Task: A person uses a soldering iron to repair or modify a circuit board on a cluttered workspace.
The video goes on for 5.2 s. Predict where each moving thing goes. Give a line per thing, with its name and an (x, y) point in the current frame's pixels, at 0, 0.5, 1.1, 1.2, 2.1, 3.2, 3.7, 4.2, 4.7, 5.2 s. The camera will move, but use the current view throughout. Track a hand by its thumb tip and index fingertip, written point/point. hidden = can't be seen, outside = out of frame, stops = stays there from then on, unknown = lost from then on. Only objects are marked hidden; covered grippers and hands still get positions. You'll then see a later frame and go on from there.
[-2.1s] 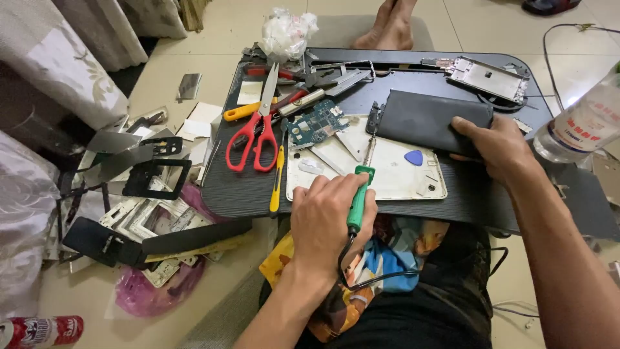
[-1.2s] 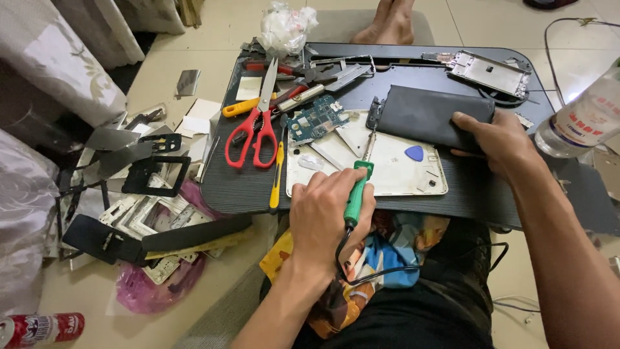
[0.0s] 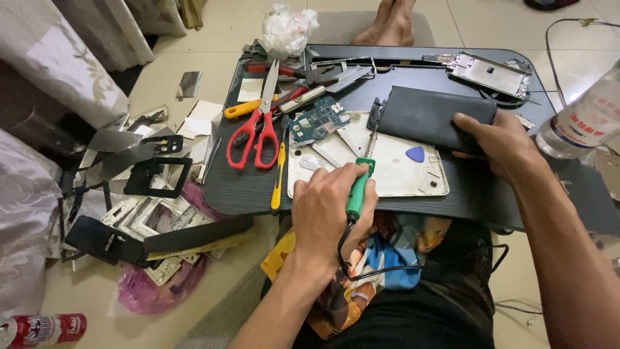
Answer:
green-handled soldering iron: (363, 173) (364, 173) (367, 169) (367, 169) (366, 176) (362, 167) (362, 161) (362, 157) (358, 150) (354, 152)
black plastic back cover: (435, 118) (442, 116) (439, 119) (440, 118) (451, 109) (448, 115) stops
left hand: (370, 185)/(366, 171) (368, 188)/(367, 173) (375, 180)/(370, 167) (374, 182)/(370, 167) (372, 190)/(369, 171) (373, 180)/(363, 159) (377, 171)/(365, 154) (372, 170)/(364, 150) (367, 157)/(359, 143) (365, 165)/(359, 145)
right hand: (457, 116)/(466, 125) (472, 110)/(478, 115) (468, 113)/(470, 126) (471, 111)/(473, 127) (488, 109)/(491, 126) (465, 129)/(492, 109) (471, 130)/(490, 101) stops

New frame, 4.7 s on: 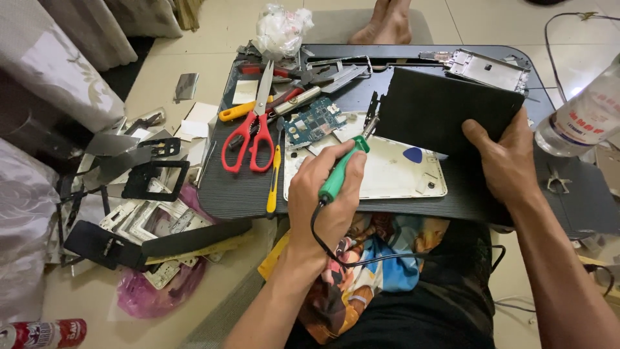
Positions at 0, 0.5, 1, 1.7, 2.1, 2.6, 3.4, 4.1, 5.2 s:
green-handled soldering iron: (354, 152) (350, 154) (358, 148) (352, 162) (356, 165) (359, 167) (359, 156) (354, 155) (341, 149)
black plastic back cover: (447, 113) (446, 114) (447, 114) (448, 110) (448, 108) (446, 107) (444, 100) stops
left hand: (362, 159)/(354, 145) (361, 167)/(354, 147) (366, 157)/(361, 143) (366, 175)/(354, 156) (364, 176)/(360, 160) (368, 179)/(365, 161) (370, 168)/(364, 149) (362, 168)/(358, 150) (342, 154)/(344, 141)
right hand: (468, 128)/(488, 98) (467, 129)/(486, 100) (467, 129)/(486, 99) (469, 136)/(507, 81) (474, 117)/(499, 106) (421, 119)/(453, 65) (414, 118)/(446, 75) (415, 118)/(447, 75) (418, 120)/(447, 80)

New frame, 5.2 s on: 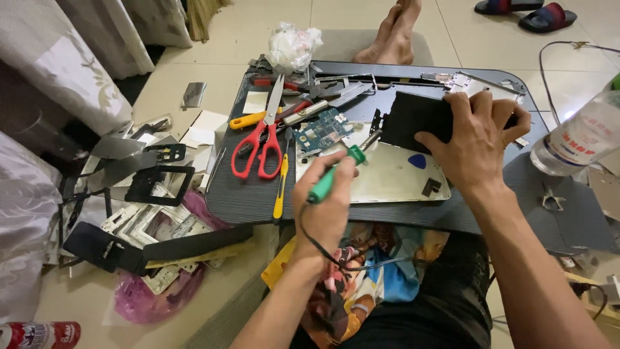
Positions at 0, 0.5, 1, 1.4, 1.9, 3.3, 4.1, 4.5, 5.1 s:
green-handled soldering iron: (349, 161) (332, 161) (355, 165) (395, 167) (408, 167) (406, 163) (404, 165) (404, 166) (420, 174)
black plastic back cover: (443, 122) (443, 114) (448, 148) stops
yellow-handled knife: (255, 119) (255, 119) (255, 119) (255, 119) (255, 119) (261, 117) (251, 123) (246, 127) (232, 123)
left hand: (350, 166)/(351, 154) (319, 159)/(332, 158) (370, 180)/(357, 156) (389, 191)/(401, 164) (305, 164)/(304, 155) (243, 133)/(241, 122) (236, 128)/(237, 128) (237, 136)/(227, 140) (228, 139)/(221, 134)
right hand: (419, 137)/(447, 101) (444, 117)/(454, 109) (443, 176)/(439, 154) (400, 168)/(386, 173) (416, 176)/(396, 170) (408, 166)/(393, 176) (413, 166)/(391, 175) (411, 163)/(392, 177) (430, 171)/(416, 187)

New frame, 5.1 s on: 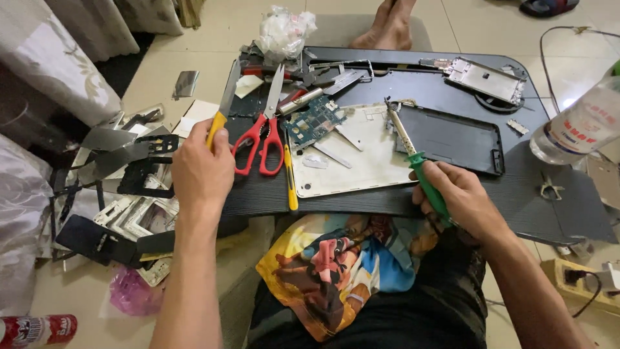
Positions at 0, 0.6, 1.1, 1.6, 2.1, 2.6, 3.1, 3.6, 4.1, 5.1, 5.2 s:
green-handled soldering iron: (418, 165) (416, 163) (410, 152) (415, 148) (411, 150) (418, 142) (418, 142) (416, 142) (417, 145) stops
yellow-handled knife: (223, 113) (145, 168) (180, 165) (185, 165) (183, 162) (228, 133) (226, 130) (195, 130) (154, 129) (201, 163) (207, 167)
left hand: (219, 130)/(213, 125) (161, 181)/(170, 182) (201, 167)/(197, 172) (203, 176)/(202, 179) (194, 183)/(192, 189) (236, 149)/(237, 149) (228, 146)/(232, 146) (230, 146)/(231, 155) (180, 137)/(177, 134) (210, 171)/(210, 175) (211, 179)/(210, 182)
right hand: (429, 162)/(414, 178) (422, 164)/(411, 180) (414, 154)/(407, 169) (419, 150)/(413, 160) (413, 154)/(410, 162) (421, 145)/(417, 161) (420, 144)/(416, 160) (420, 144)/(415, 160) (419, 148)/(415, 163) stops

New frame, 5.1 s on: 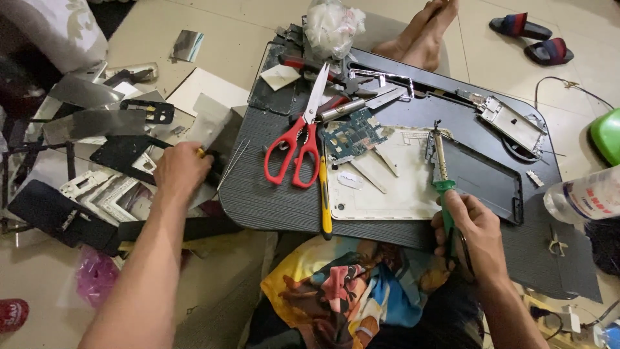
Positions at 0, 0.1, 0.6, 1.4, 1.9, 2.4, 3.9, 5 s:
green-handled soldering iron: (446, 189) (445, 189) (448, 191) (450, 193) (448, 194) (450, 195) (452, 203) (453, 216)
yellow-handled knife: (204, 152) (208, 157) hidden hidden hidden hidden (280, 89) (402, 173)
left hand: (208, 161)/(206, 165) (207, 169)/(204, 172) (214, 160)/(217, 161) (216, 161)/(219, 157) (216, 147)/(218, 147) (207, 136)/(207, 140) (282, 119)/(279, 104) (395, 184)/(391, 176)
right hand: (451, 194)/(438, 206) (451, 192)/(438, 206) (453, 194)/(441, 207) (456, 196)/(442, 208) (454, 198)/(440, 208) (456, 199)/(441, 211) (463, 208)/(442, 216) (454, 226)/(448, 232)

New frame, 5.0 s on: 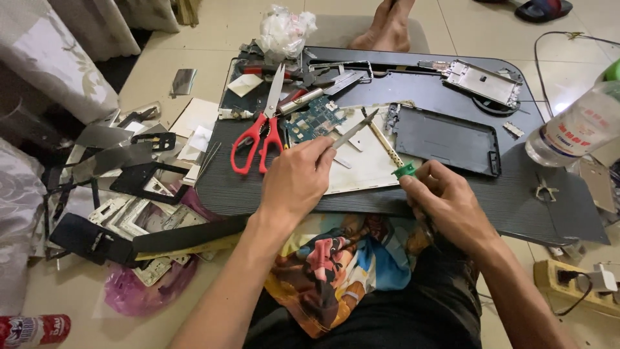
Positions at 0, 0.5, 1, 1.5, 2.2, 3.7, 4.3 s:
green-handled soldering iron: (406, 173) (409, 178) (421, 185) stops
left hand: (333, 151)/(336, 146) (331, 149)/(338, 147) (336, 152)/(333, 154) (336, 145)/(336, 150) (333, 148)/(332, 148) (337, 154)/(333, 158) (339, 152)/(331, 159)
right hand: (405, 181)/(406, 189) (412, 183)/(413, 197) (425, 195)/(428, 212) (421, 198)/(425, 209) (428, 185)/(425, 200) (422, 188)/(427, 203) (428, 186)/(424, 203)

